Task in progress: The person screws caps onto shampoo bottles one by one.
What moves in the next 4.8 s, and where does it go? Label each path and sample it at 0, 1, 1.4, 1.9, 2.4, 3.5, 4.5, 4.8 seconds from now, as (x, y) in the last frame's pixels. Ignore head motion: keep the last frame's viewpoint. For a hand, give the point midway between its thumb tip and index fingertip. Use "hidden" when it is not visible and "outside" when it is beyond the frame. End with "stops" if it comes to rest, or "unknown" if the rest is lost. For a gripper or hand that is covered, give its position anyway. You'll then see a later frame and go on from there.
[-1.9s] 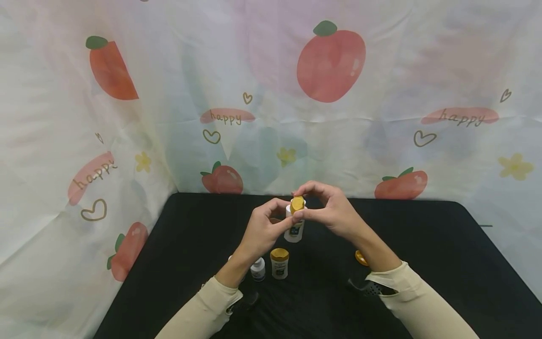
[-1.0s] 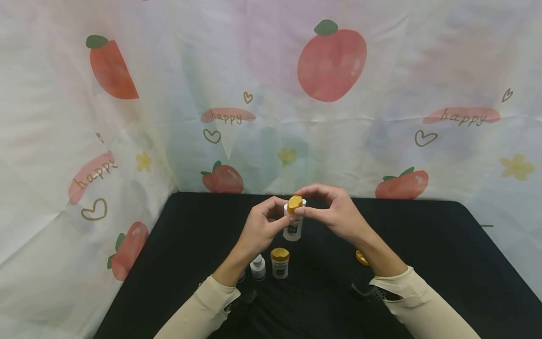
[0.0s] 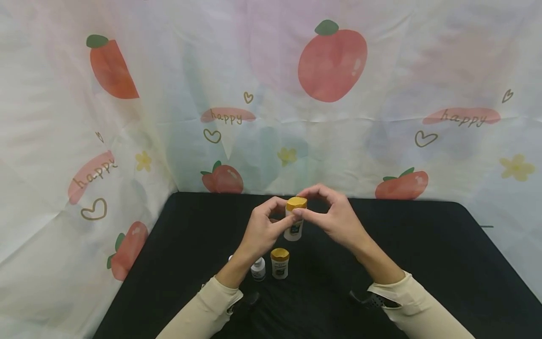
white shampoo bottle: (294, 224) (292, 226) (294, 227) (296, 230) (300, 234) (302, 253) (302, 261) (302, 263)
gold bottle cap: (296, 203) (295, 205) (298, 206) (298, 209) (302, 215) (305, 235) (303, 245) (302, 248)
left hand: (307, 212) (306, 214) (307, 214) (309, 216) (311, 224) (313, 243) (312, 253) (312, 254)
right hand: (307, 205) (306, 207) (308, 207) (308, 211) (312, 216) (314, 235) (311, 245) (312, 247)

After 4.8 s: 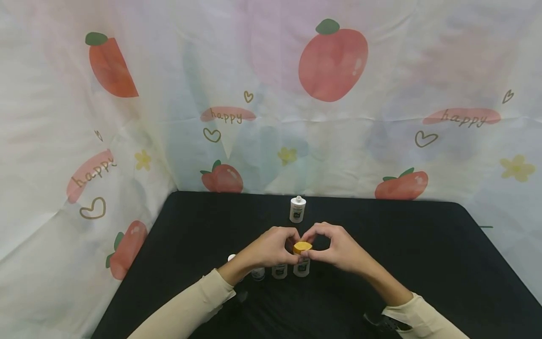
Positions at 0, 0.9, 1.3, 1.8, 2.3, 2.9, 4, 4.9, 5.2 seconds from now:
left hand: (312, 254) (311, 257) (311, 257) (313, 248) (308, 231) (306, 211) (307, 201) (308, 206) (309, 206)
right hand: (311, 247) (312, 251) (312, 252) (319, 249) (336, 240) (350, 237) (362, 247) (366, 257) (367, 258)

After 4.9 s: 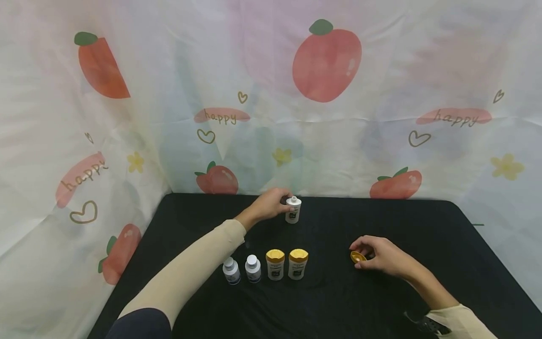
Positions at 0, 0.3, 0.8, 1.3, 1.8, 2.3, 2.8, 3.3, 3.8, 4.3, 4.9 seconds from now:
white shampoo bottle: (293, 210) (292, 210) (288, 207) (280, 202) (277, 198) (274, 196) (270, 197) (270, 199) (278, 210) (285, 221) (293, 228)
gold bottle cap: (357, 257) (357, 257) (355, 249) (348, 234) (341, 222) (338, 216) (332, 210) (328, 205) (323, 201) (314, 199) (303, 198)
left hand: (303, 206) (305, 207) (300, 204) (292, 196) (288, 192) (285, 189) (282, 189) (283, 190) (291, 202) (296, 213) (304, 220)
right hand: (361, 257) (363, 258) (363, 248) (353, 234) (349, 222) (345, 216) (340, 208) (336, 207) (332, 203) (324, 201) (313, 200)

